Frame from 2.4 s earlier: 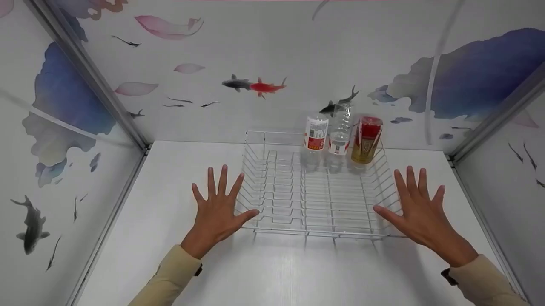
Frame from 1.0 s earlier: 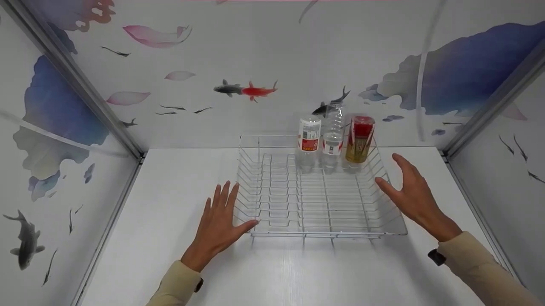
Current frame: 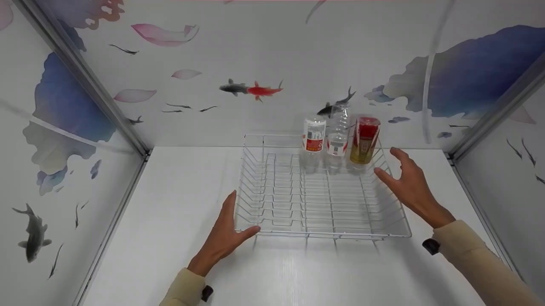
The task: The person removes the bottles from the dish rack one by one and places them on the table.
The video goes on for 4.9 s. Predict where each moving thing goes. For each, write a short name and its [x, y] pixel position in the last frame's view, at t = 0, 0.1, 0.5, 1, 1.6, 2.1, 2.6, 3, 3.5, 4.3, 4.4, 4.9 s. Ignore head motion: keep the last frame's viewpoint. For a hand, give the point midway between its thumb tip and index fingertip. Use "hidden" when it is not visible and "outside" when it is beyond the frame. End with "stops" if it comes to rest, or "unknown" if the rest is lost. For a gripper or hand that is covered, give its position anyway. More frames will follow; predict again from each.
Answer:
right hand: [386, 160] [385, 159] [384, 155] [379, 153] [370, 148] [375, 146] [372, 147] [370, 146] [366, 147] [368, 147] [369, 146] [372, 144]

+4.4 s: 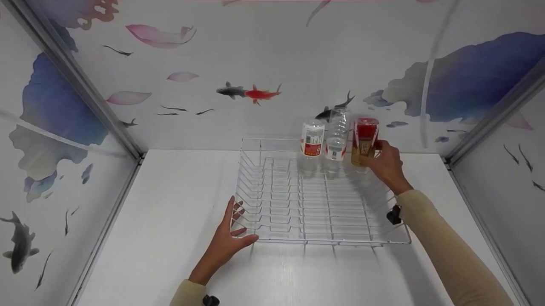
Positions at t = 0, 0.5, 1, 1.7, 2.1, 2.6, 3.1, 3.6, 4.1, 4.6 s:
bottle with red and gold label: [364, 144] [368, 142] [370, 147] [373, 154] [371, 157] [368, 162] [368, 170] [369, 176] [367, 182] [364, 184]
right hand: [367, 150] [371, 149] [375, 153] [377, 161] [375, 164] [372, 169] [372, 178] [373, 184] [372, 190] [370, 194]

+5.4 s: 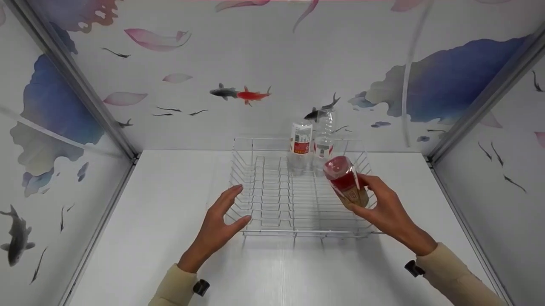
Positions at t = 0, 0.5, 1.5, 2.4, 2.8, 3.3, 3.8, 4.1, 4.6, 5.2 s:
bottle with red and gold label: [347, 183] [343, 187] [328, 197] [316, 206] [312, 210] [307, 214] [305, 219] [304, 220] [301, 223] [298, 226]
left hand: [252, 201] [256, 203] [263, 206] [278, 206] [284, 210] [287, 212] [293, 215] [295, 218] [300, 225] [304, 231]
right hand: [353, 192] [350, 197] [338, 205] [328, 212] [325, 215] [320, 218] [316, 223] [315, 224] [312, 228] [309, 230]

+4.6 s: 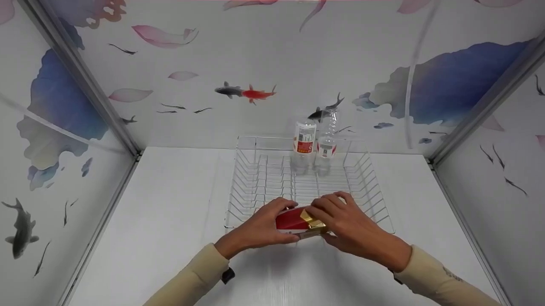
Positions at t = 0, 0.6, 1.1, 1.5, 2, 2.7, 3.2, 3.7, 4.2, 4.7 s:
bottle with red and gold label: [305, 221] [302, 224] [299, 221] [293, 215] [272, 204] [249, 196] [239, 193] [235, 192] [219, 189] [208, 189]
left hand: [304, 223] [308, 229] [301, 228] [292, 222] [275, 212] [253, 203] [243, 200] [239, 198] [224, 195] [213, 194]
right hand: [316, 226] [312, 228] [313, 222] [322, 210] [331, 199] [338, 190] [345, 184] [355, 178] [358, 174] [361, 175]

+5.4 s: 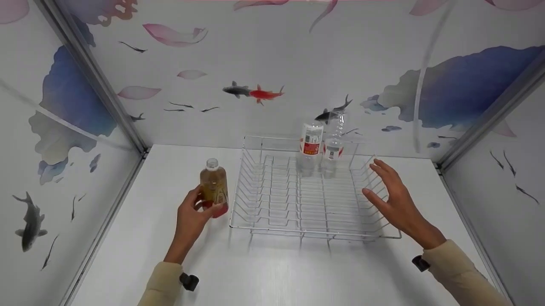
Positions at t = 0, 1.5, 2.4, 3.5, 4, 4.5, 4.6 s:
left hand: [219, 193] [221, 191] [217, 190] [214, 190] [217, 202] [229, 203] [230, 202]

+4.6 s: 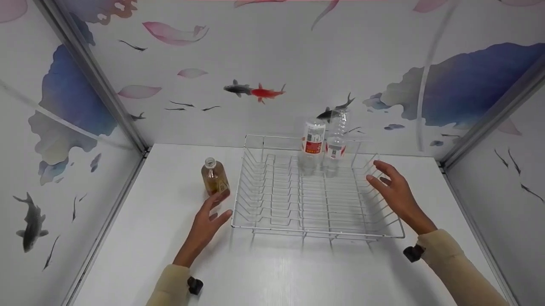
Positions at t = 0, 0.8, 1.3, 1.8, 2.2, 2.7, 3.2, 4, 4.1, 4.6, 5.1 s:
left hand: [232, 201] [247, 201] [252, 200] [252, 202] stops
right hand: [374, 170] [371, 170] [367, 168] [363, 164] [364, 160] [359, 155] [354, 156] [348, 155] [347, 155] [342, 154] [340, 152]

